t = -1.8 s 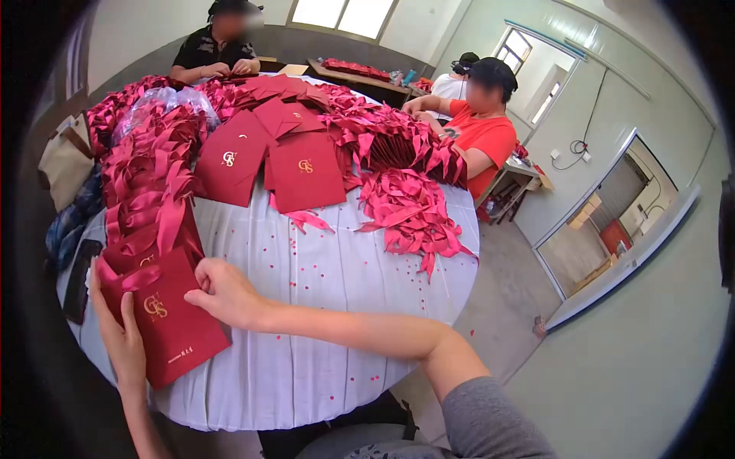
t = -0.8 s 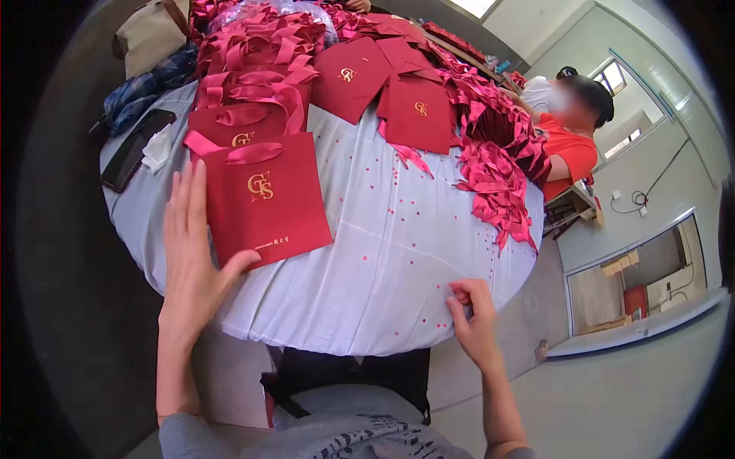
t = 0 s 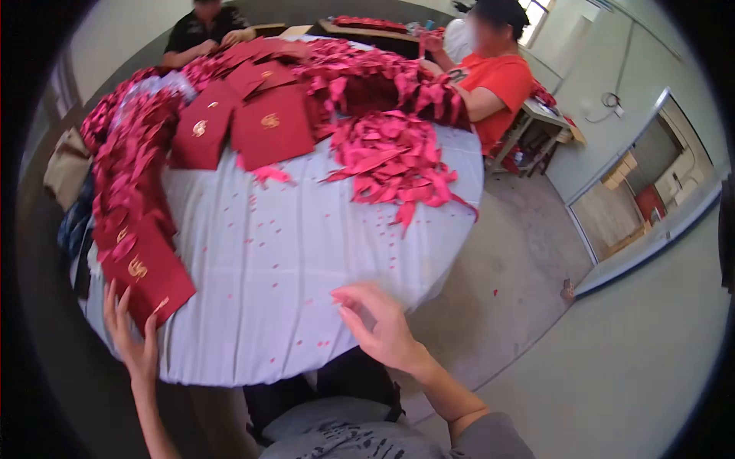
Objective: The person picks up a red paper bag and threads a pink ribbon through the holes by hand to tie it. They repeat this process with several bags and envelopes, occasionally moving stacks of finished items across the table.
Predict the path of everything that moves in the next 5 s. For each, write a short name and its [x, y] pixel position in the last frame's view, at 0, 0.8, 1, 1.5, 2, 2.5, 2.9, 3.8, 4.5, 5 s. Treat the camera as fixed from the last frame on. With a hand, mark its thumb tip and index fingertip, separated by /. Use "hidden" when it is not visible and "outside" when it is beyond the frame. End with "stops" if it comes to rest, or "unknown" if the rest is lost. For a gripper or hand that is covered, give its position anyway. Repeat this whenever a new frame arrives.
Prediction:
small bunch of pink ribbons: hidden [392, 173] [381, 181] [359, 238] [359, 240] [344, 244] [343, 250] [350, 268] stops
flat red paper bags with gold logo: [202, 131] [202, 131] [202, 131] [202, 131] [202, 131] [202, 131] [202, 131] [205, 120] [204, 124] [202, 111]
left hand: [144, 317]/[126, 290] [142, 318]/[121, 292] [141, 318]/[122, 293] [142, 318]/[120, 300] [135, 319]/[119, 305] [132, 318]/[117, 305] [130, 313]/[113, 296] [226, 154]/[201, 113] [218, 136]/[208, 112] [211, 113]/[206, 107]
right hand: [350, 304]/[344, 291] [384, 175]/[383, 168] [379, 179]/[381, 175] [364, 244]/[358, 232] [361, 239]/[351, 219] [344, 242]/[334, 222] [349, 251]/[338, 237] [352, 258]/[341, 254] stops

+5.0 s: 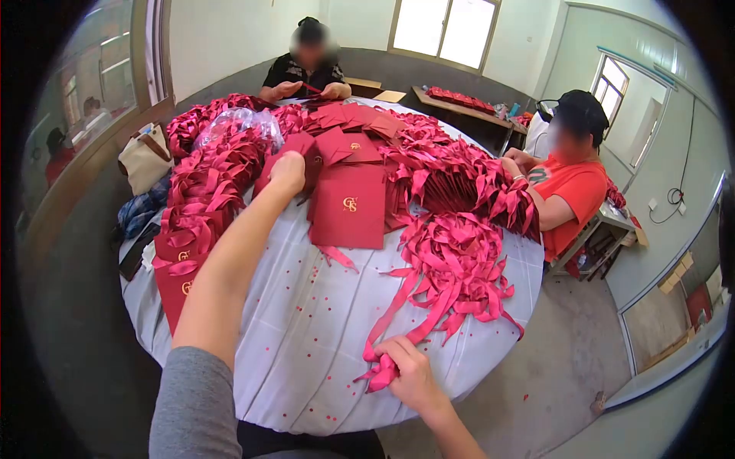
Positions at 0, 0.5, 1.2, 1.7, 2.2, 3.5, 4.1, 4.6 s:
flat red paper bags with gold logo: [287, 166] [338, 221] [338, 231] stops
flat red paper bags with gold logo: [351, 148] [351, 148] [348, 148] [348, 150] [314, 98] [348, 253] stops
stack of flat red paper bags: hidden [300, 166] [300, 166] [300, 166] [300, 166] [312, 161] [315, 157] [309, 149]
left hand: [295, 171]/[291, 163] [363, 215]/[347, 207] [326, 168]/[343, 144] [331, 162]/[350, 146] [321, 120]/[331, 109] [308, 167]/[296, 170] [309, 161]/[307, 163] [302, 156]/[295, 148]

